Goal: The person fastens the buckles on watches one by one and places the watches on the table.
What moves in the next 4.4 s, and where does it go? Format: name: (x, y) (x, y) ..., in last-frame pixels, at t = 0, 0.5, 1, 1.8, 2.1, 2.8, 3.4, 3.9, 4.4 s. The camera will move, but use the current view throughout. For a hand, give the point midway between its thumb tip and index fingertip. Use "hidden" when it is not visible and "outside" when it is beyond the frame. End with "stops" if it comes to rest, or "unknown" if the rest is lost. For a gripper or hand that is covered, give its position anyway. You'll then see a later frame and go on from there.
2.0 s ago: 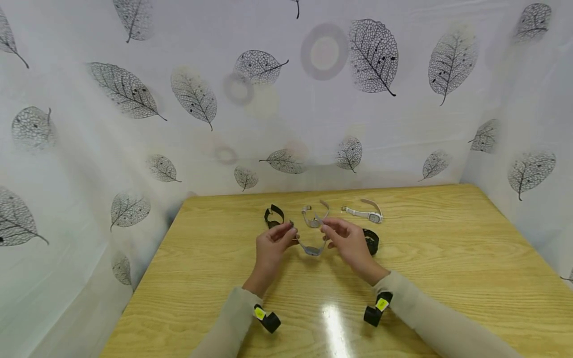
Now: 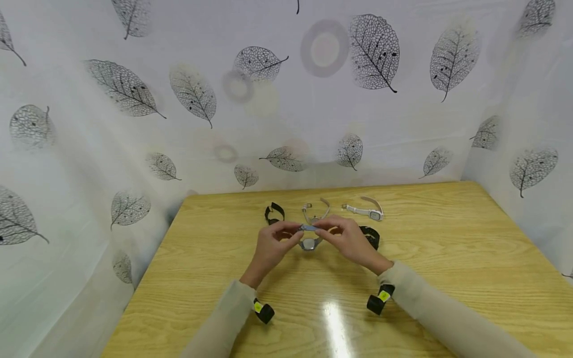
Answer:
right hand: (314, 229) (314, 227) (314, 228) (311, 230) (311, 231) (310, 234) (310, 235) (309, 238) (308, 239)

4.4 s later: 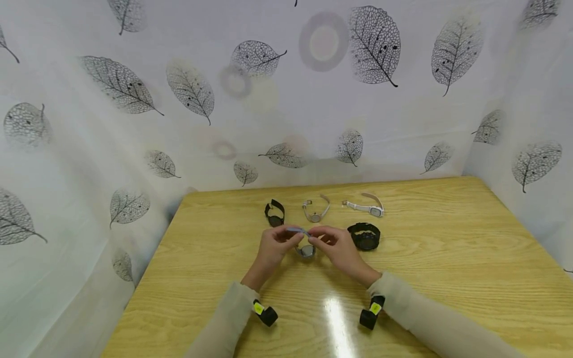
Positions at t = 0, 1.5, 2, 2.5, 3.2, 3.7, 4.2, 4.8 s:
right hand: (308, 236) (304, 219) (306, 218) (312, 212) (316, 213) (314, 214) stops

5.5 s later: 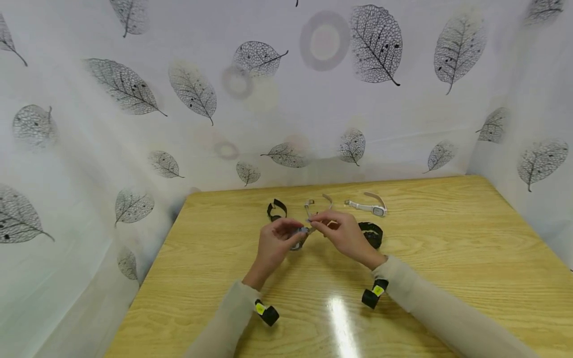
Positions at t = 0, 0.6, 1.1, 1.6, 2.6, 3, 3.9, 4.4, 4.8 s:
left hand: (302, 230) (300, 229) (299, 227) (300, 227) (298, 225) (297, 225) (297, 225) (291, 218) (293, 219)

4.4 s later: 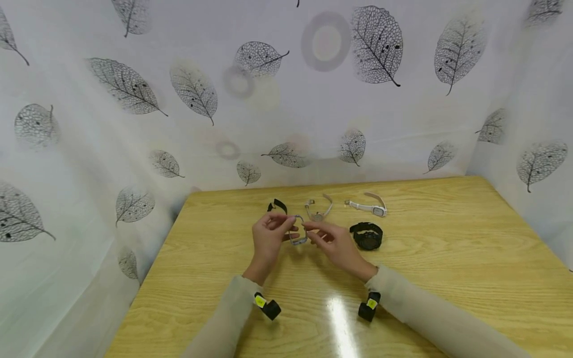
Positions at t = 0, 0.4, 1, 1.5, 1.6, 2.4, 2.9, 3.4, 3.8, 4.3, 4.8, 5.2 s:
left hand: (291, 217) (293, 218) (297, 233) (297, 236) (297, 236) (298, 237) (300, 238) stops

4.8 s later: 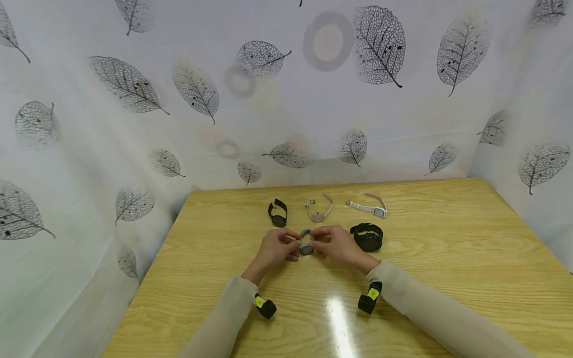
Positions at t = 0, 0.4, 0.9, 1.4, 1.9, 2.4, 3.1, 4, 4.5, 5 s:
left hand: (301, 242) (301, 241) (291, 232) (281, 225) (274, 213) (269, 206) (274, 209) (274, 210) (271, 208) (269, 208)
right hand: (309, 240) (309, 239) (310, 227) (302, 217) (286, 210) (281, 207) stops

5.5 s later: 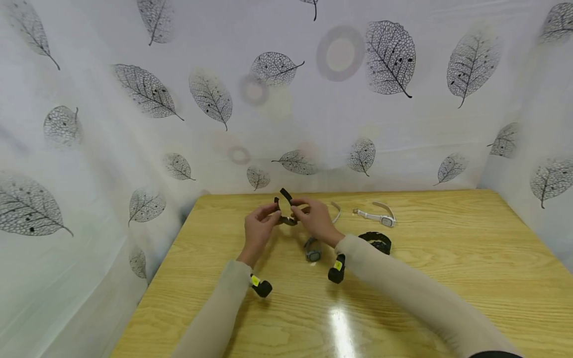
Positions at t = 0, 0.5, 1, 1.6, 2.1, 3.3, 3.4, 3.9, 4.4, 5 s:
slim black watch: (287, 217) (289, 218) (290, 222) (290, 226) (291, 229) (295, 237) (295, 238) (295, 234) stops
left hand: (279, 209) (280, 210) (278, 213) (276, 215) (277, 216) (280, 215) (280, 216) (279, 214) (283, 211) (277, 221)
right hand: (290, 205) (293, 206) (297, 207) (301, 210) (303, 212) (303, 215) (303, 216) (304, 216) (301, 214) (297, 211)

